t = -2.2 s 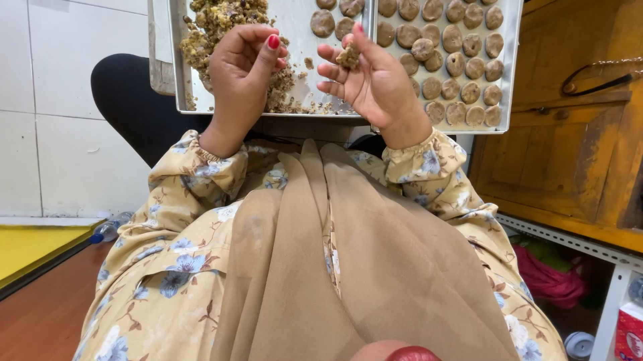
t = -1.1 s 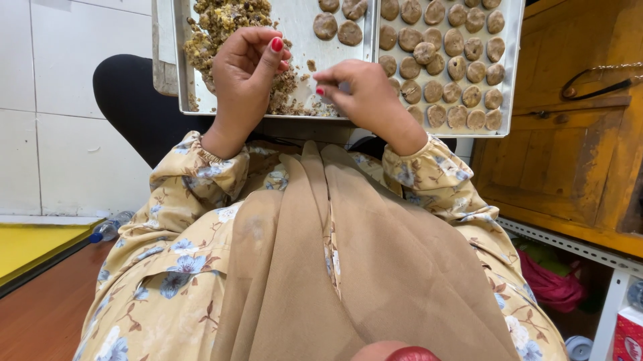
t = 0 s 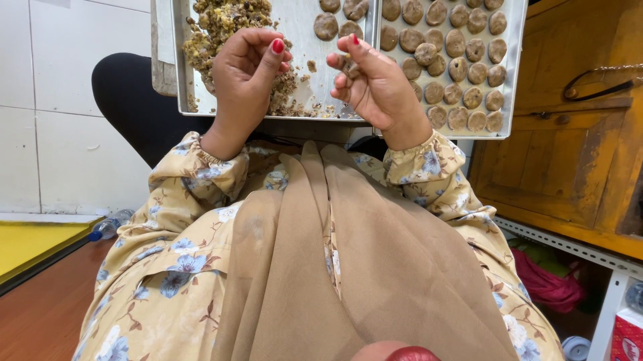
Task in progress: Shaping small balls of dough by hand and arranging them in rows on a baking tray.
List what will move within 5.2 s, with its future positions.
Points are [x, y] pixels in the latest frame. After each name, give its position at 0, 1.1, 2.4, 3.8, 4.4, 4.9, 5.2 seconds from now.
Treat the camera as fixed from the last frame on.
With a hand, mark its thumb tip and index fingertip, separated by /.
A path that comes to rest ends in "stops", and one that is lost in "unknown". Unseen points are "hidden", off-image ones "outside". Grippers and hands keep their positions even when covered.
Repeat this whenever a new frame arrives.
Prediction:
brown dough piece: [349, 66] [355, 77] [329, 68] hidden hidden [327, 77] [318, 84]
left hand: [282, 48]/[281, 41] [282, 48]/[282, 39] [286, 48]/[283, 33] [277, 49]/outside [324, 37]/[361, 36] [315, 43]/[338, 13] [300, 35]/[339, 22]
right hand: [358, 43]/[342, 44] [356, 44]/[344, 62] [367, 51]/[328, 41] [335, 92]/[345, 14] [337, 22]/outside [320, 90]/[322, 57] [319, 85]/[311, 72]

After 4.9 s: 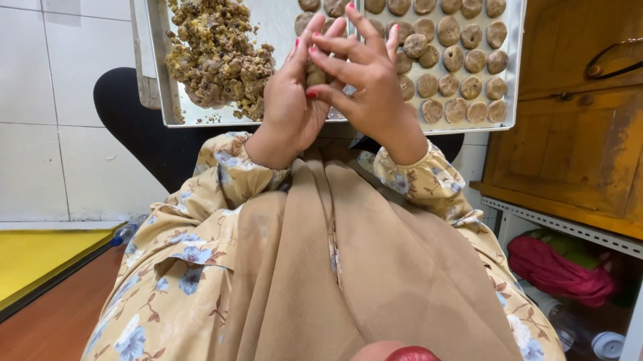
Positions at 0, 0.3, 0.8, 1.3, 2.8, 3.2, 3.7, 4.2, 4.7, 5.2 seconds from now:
brown dough piece: [315, 77] [307, 84] hidden hidden hidden hidden hidden [333, 76] [325, 74] [323, 95]
left hand: [301, 44]/[323, 12] [284, 37]/[324, 20] [288, 99]/[282, 29] [281, 54]/[303, 1] [230, 58]/outside [235, 49]/outside [242, 43]/outside [311, 40]/[343, 43] [292, 33]/[336, 25] [276, 76]/[308, 19]
right hand: [308, 91]/[306, 58] [308, 86]/[298, 73] [299, 67]/[298, 1] [318, 50]/outside [332, 25]/outside [302, 79]/[318, 5] [299, 57]/outside [341, 11]/outside [324, 81]/[323, 65] [350, 50]/outside

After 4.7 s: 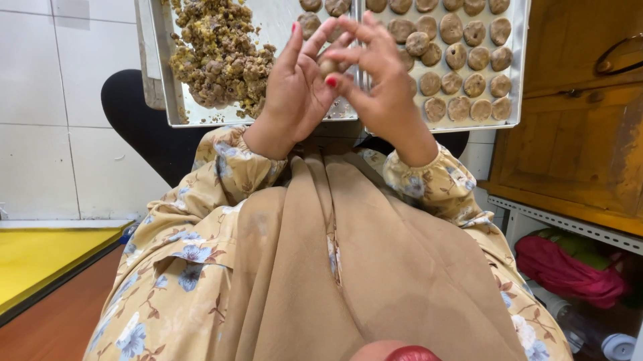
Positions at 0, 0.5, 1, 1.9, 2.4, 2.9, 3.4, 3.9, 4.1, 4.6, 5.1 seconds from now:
brown dough piece: [329, 68] [326, 90] [324, 112] [321, 118] [364, 36] [340, 50] [369, 27] [357, 39] [348, 43] [347, 48] [347, 52]
left hand: [295, 26]/[340, 18] [278, 70]/[312, 12] [245, 75]/[311, 0] [245, 52]/[325, 7] [200, 47]/outside [186, 51]/[222, 12] [365, 123]/[363, 62] [341, 132]/[343, 84] [335, 125]/[338, 67] [329, 126]/[333, 78] [329, 125]/[335, 86]
right hand: [327, 76]/[326, 59] [354, 43]/outside [353, 58]/[357, 2] [316, 93]/[313, 67] [362, 36]/[368, 16] [339, 50]/[337, 39] [368, 31]/[370, 16] [360, 41]/[359, 28] [351, 49]/[348, 34] [362, 34]/[354, 23] [352, 55]/[356, 43]

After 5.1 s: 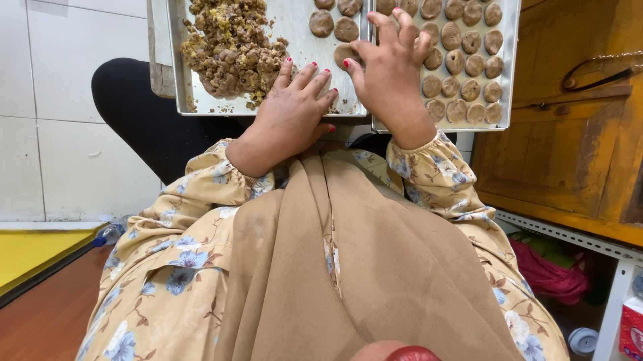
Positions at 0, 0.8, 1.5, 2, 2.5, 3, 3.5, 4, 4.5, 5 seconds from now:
brown dough piece: hidden hidden hidden [305, 71] [332, 80] [335, 75] [338, 74] [341, 73] [343, 72] [334, 66]
left hand: [326, 127]/[333, 89] [269, 63]/[267, 40] [274, 82]/[270, 61] stops
right hand: [350, 59]/[353, 48] [287, 101]/[289, 44] [285, 81]/[282, 70] [321, 53]/[297, 56] [343, 39]/[331, 74] [336, 42]/[320, 39] [345, 38]/[349, 85] [320, 57]/[303, 64] [347, 37]/[341, 52] [353, 31]/[351, 72]

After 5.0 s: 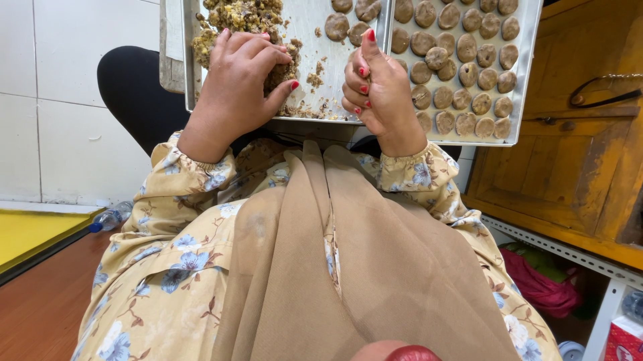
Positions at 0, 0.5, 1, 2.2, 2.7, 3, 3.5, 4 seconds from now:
left hand: [290, 81]/[286, 62] [306, 56]/[292, 6] [319, 31]/[361, 16] [268, 66]/[320, 5] [286, 77]/[337, 21] [308, 92]/[360, 38] [282, 94]/[322, 15] [295, 106]/[345, 41]
right hand: [376, 33]/[370, 74] [343, 59]/[335, 31] [343, 17]/outside [335, 105]/[362, 36] [357, 91]/[382, 21] [366, 78]/[388, 9] [345, 100]/[378, 30] [356, 85]/[376, 21]

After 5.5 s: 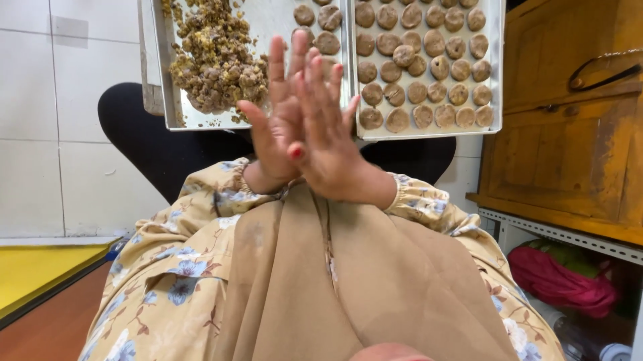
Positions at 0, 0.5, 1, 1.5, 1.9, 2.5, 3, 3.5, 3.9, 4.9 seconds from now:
brown dough piece: hidden hidden hidden hidden [317, 126] [350, 119] [346, 130] [342, 135] [342, 128] [350, 133]
left hand: [238, 102]/[275, 39] [265, 107]/[314, 56] [232, 103]/[267, 38] [258, 96]/[309, 48] [280, 73]/[334, 58] [341, 131]/[347, 104] [341, 137]/[349, 117] [335, 131]/[339, 119] [344, 135]/[341, 111] [342, 138]/[341, 123]
right hand: [293, 142]/[303, 79] [310, 95]/[328, 32] [296, 133]/[308, 74] [300, 112]/[309, 52] [317, 94]/[337, 32] [342, 127]/[345, 108] [344, 141]/[348, 118] [334, 149]/[345, 118] [341, 139]/[345, 117] [349, 135]/[348, 121]

